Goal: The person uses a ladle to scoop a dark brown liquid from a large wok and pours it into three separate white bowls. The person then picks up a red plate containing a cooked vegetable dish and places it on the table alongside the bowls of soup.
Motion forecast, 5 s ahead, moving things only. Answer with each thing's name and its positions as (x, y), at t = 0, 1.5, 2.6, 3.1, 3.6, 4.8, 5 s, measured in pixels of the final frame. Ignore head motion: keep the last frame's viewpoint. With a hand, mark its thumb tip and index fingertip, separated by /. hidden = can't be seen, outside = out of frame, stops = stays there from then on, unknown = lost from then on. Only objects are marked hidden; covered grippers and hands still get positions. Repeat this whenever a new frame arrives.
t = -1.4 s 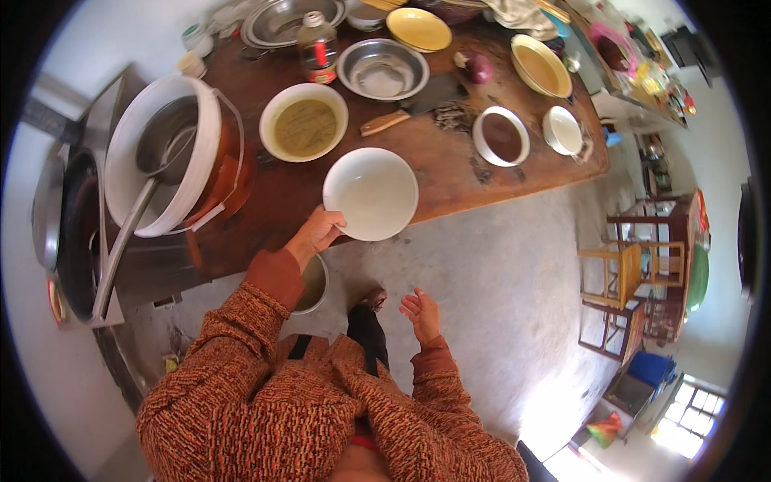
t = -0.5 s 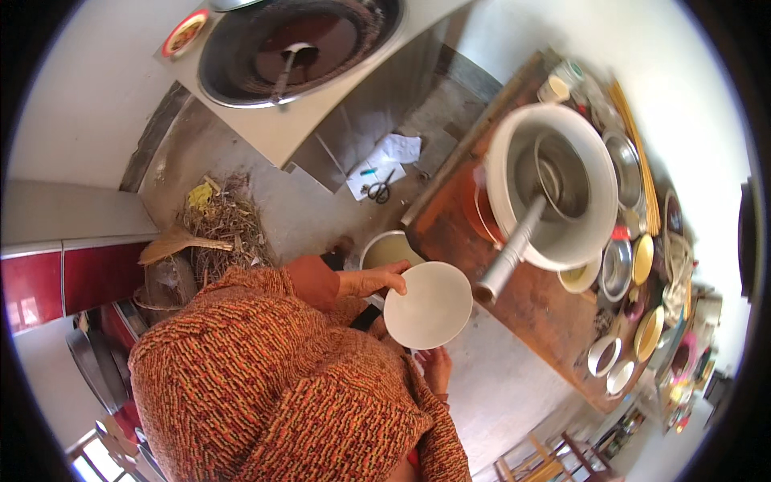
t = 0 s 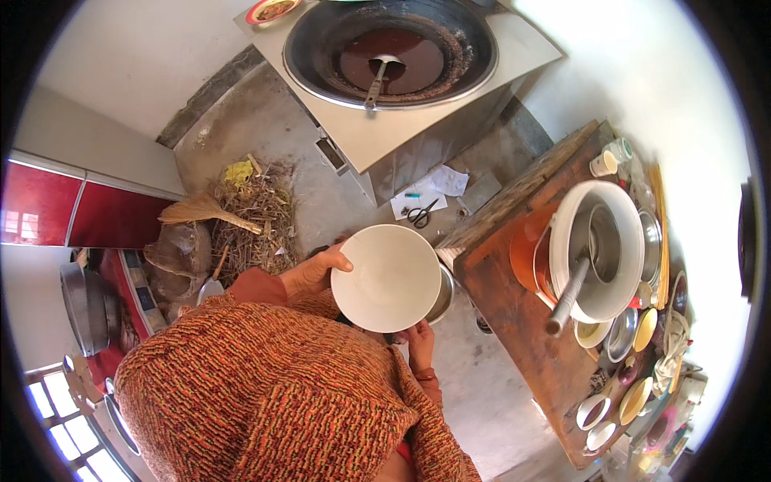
large white bowl: (385, 278) (272, 86) (301, 52) (335, 38) (329, 31) (296, 51) (307, 52)
long metal ladle: (379, 75) (411, 65) (345, 31) (333, 0) (348, 4) (349, 40) (341, 11)
left hand: (353, 265)/(376, 244) (236, 87)/(259, 89) (274, 53)/(292, 59) (312, 38)/(322, 47) (305, 34)/(316, 39) (268, 54)/(285, 56) (279, 54)/(295, 57)
right hand: (411, 320)/(410, 310) (437, 107)/(442, 105) (370, 70)/(370, 72) (363, 42)/(365, 45) (361, 79)/(379, 64) (376, 74)/(373, 74) (372, 48)/(372, 49)

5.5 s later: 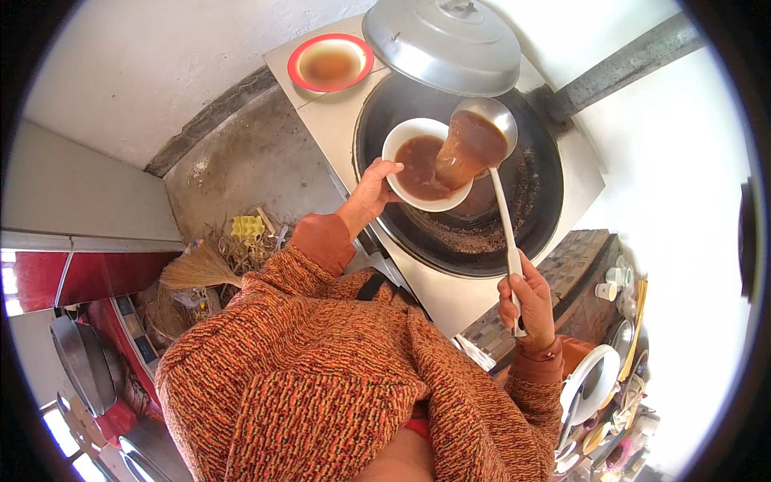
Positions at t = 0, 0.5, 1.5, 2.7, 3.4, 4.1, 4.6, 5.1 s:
large white bowl: (426, 165) (426, 173) (397, 185) (401, 172) (388, 185) (408, 176) (406, 178) (391, 189)
long metal ladle: (495, 181) (498, 172) (474, 200) (512, 180) (473, 218) (486, 189) (503, 185) (459, 217)
left hand: (398, 164)/(402, 159) (394, 171)/(400, 164) (363, 186)/(372, 176) (366, 175)/(375, 164) (353, 188)/(362, 176) (374, 177)/(380, 170) (371, 177)/(380, 171) (355, 185)/(371, 177)
right hand: (515, 276)/(513, 246) (490, 290)/(505, 259) (487, 251)/(481, 240) (497, 253)/(511, 232) (483, 261)/(480, 245) (490, 297)/(501, 264) (482, 286)/(500, 258) (462, 284)/(463, 260)

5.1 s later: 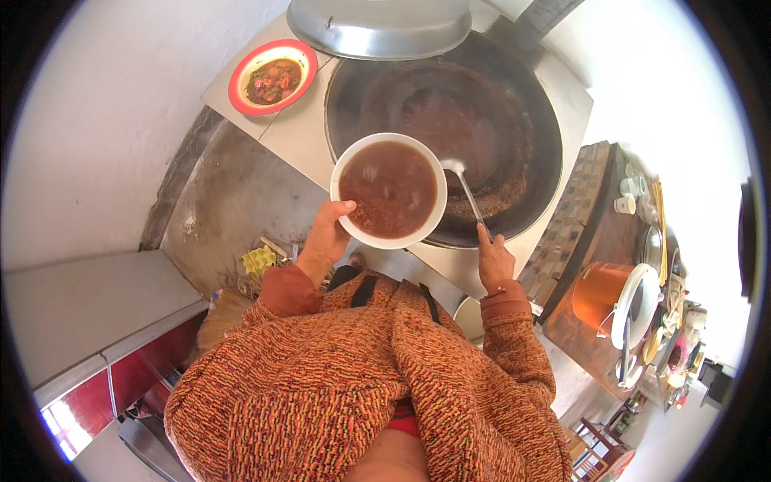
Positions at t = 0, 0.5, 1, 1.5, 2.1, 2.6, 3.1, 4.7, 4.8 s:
large white bowl: (388, 190) (463, 247) (538, 325) (563, 378) (576, 407) (600, 411) (609, 391) (617, 364) (617, 364)
left hand: (350, 203)/(362, 184) (418, 245)/(428, 226) (500, 301)/(504, 288) (547, 354)/(546, 344) (563, 384)/(558, 377) (588, 394)/(585, 387) (598, 377)/(594, 373) (599, 353)/(604, 347) (592, 350)/(599, 345)
right hand: (488, 250)/(481, 226) (498, 277)/(509, 263) (543, 361)/(527, 318) (543, 404)/(538, 371) (560, 424)/(557, 397) unknown

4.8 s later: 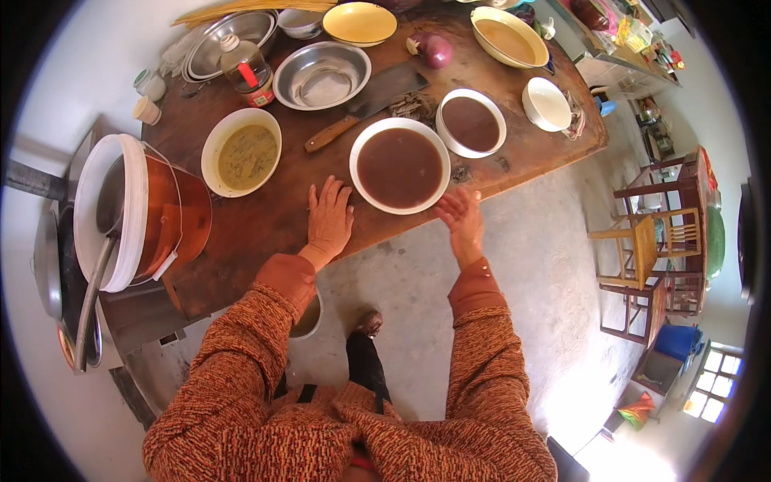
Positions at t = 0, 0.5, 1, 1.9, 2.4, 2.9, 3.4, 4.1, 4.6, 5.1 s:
small white bowl: (547, 104) (547, 104) (548, 109) (477, 288) (216, 382) (141, 402) (117, 417) (86, 397) (77, 378) (73, 367)
long metal ladle: (95, 323) (95, 323) (95, 323) (95, 323) (95, 323) (95, 323) (95, 323) (84, 303) (82, 292) (78, 325)
left hand: (349, 208)/(347, 189) (351, 216)/(349, 194) (353, 224)/(347, 203) (355, 216)/(352, 196) (216, 368)/(246, 339) (156, 401)/(172, 378) (128, 419)/(140, 398) (100, 409)/(109, 394) (91, 387)/(96, 377) (81, 372)/(87, 363)
right hand: (482, 191)/(457, 185) (557, 145)/(543, 157) (552, 121)/(547, 125) (504, 299)/(501, 283) (277, 364)/(284, 347) (187, 356)/(196, 347) (140, 354)/(139, 342) (107, 308)/(99, 295) (104, 306)/(104, 299) (91, 324)/(92, 321)

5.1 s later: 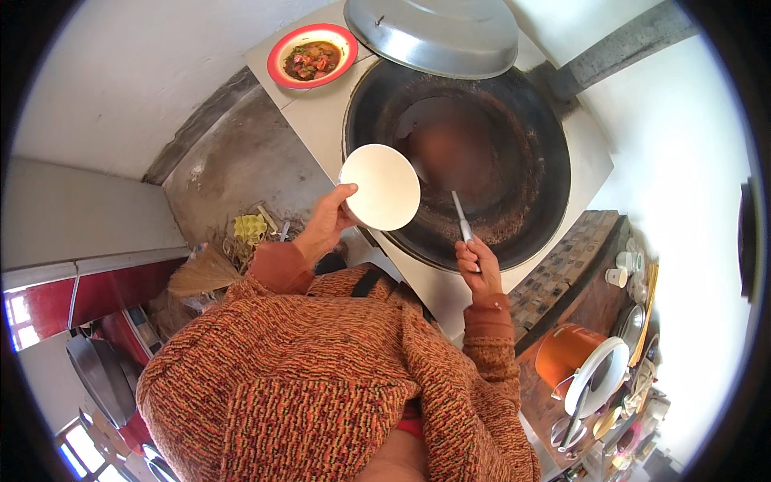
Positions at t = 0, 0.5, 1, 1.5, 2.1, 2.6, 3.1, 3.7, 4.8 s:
small white bowl: (379, 187) (418, 163) (428, 158) (389, 159) (365, 170) (383, 173) (404, 157) (405, 156) (372, 177)
long metal ladle: (455, 195) (481, 180) (494, 184) (503, 192) (442, 182) (453, 167) (470, 167) (496, 150) (440, 178)
left hand: (353, 184)/(365, 185) (396, 158)/(405, 163) (399, 152)/(412, 153) (354, 161)/(367, 155) (331, 175)/(347, 168) (350, 174)/(361, 170) (374, 155)/(387, 154) (369, 155)/(382, 151) (334, 181)/(350, 172)
right hand: (471, 242)/(466, 231) (509, 274)/(503, 244) (489, 303)/(505, 267) (490, 241)/(504, 222) (457, 224)/(456, 221) (489, 247)/(479, 230) (507, 277)/(502, 244) (486, 275)/(502, 244) (466, 240)/(461, 231)

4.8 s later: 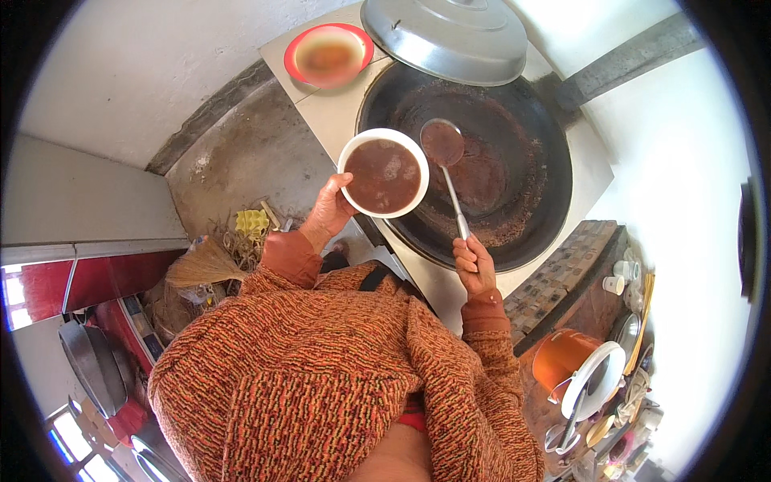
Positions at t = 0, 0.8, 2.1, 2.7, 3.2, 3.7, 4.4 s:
small white bowl: (383, 172) (409, 165) (378, 162) (388, 173) (400, 200) (396, 205) (405, 196)
long metal ladle: (448, 177) (483, 164) (476, 182) (470, 182) (474, 180) (451, 194) (477, 195)
left hand: (347, 173)/(361, 167) (377, 161)/(386, 160) (341, 165)/(358, 156) (350, 173)/(367, 166) (362, 191)/(382, 191) (360, 193)/(380, 195) (370, 186)/(389, 185)
right hand: (470, 239)/(465, 230) (506, 270)/(501, 241) (473, 245)/(485, 222) (463, 242)/(474, 221) (470, 247)/(482, 223) (461, 238)/(454, 236) (464, 260)/(463, 249)

